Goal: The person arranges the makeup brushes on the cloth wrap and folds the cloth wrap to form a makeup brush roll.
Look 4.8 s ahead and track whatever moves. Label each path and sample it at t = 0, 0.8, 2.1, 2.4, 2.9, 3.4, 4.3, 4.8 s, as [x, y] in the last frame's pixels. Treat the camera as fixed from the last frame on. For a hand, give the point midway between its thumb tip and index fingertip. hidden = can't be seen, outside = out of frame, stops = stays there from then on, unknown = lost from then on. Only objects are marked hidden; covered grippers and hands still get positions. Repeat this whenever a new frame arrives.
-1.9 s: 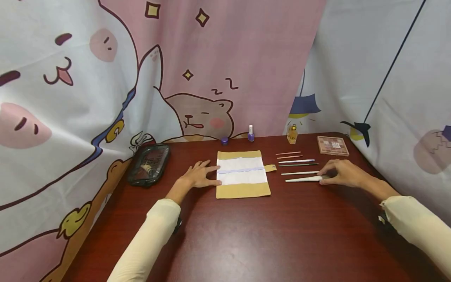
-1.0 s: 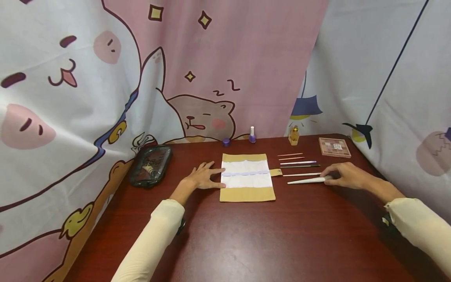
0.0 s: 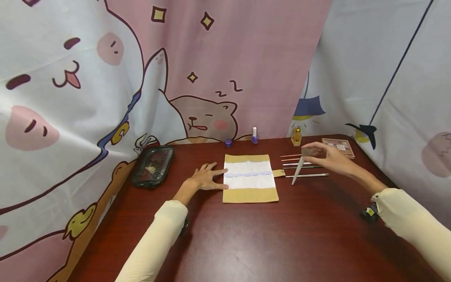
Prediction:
large white powder brush: [300, 167] [273, 158] [243, 160] [238, 157] [232, 155] [230, 159] [229, 176] [229, 177]
right hand: [309, 155] [279, 140] [246, 142] [242, 141] [235, 140] [233, 146] [233, 167] [235, 168]

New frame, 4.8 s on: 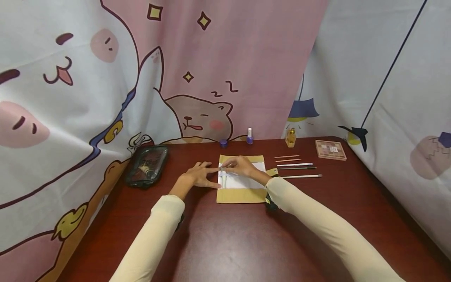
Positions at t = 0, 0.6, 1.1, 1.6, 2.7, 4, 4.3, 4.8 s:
slim white makeup brush: [302, 176] [302, 176] [302, 176] [302, 176] [295, 177] [292, 159] [281, 153] [261, 150]
right hand: [229, 168] [248, 162] [270, 160] [294, 162] [323, 178] [314, 145] [301, 134] [277, 130]

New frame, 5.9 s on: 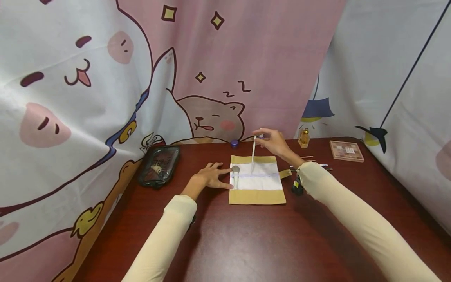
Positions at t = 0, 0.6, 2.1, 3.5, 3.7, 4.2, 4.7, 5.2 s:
slim white makeup brush: [253, 153] [247, 156] [245, 178] stops
right hand: [258, 137] [252, 142] [249, 171] [286, 161] [295, 160] [322, 159] [334, 168] [333, 171]

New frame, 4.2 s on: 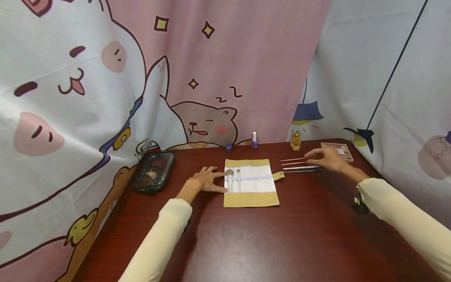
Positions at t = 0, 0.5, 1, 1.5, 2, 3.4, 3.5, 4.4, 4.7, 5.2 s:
thin black makeup brush: [303, 172] [303, 172] [303, 171] [303, 171] [300, 165] [258, 158] [255, 158] [245, 160] [245, 161] [247, 174]
right hand: [312, 160] [324, 169] [323, 171] [326, 166] [317, 151] [262, 139] [259, 139] [249, 143] [248, 146] [251, 157]

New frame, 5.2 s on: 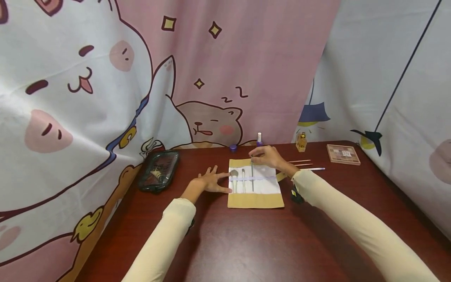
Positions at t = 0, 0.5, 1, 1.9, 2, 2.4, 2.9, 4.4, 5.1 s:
thin pale lavender makeup brush: [311, 169] [311, 169] [311, 169] [311, 169] [311, 169] [311, 169] [318, 168] [313, 163] [290, 154]
right hand: [256, 157] [257, 173] [258, 175] [297, 166] [301, 166] [317, 167] [328, 170] [315, 149] [292, 137]

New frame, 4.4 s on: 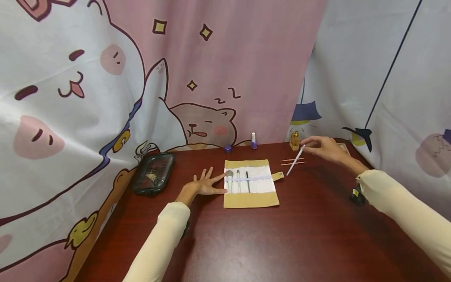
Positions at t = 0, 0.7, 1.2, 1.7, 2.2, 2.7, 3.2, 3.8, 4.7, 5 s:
thin pale lavender makeup brush: [296, 160] [278, 153] [266, 156] [258, 158] [255, 162] [255, 176] [255, 181] stops
right hand: [308, 147] [285, 136] [270, 139] [262, 142] [257, 148] [257, 161] [258, 171] [259, 175] [270, 167] [281, 164]

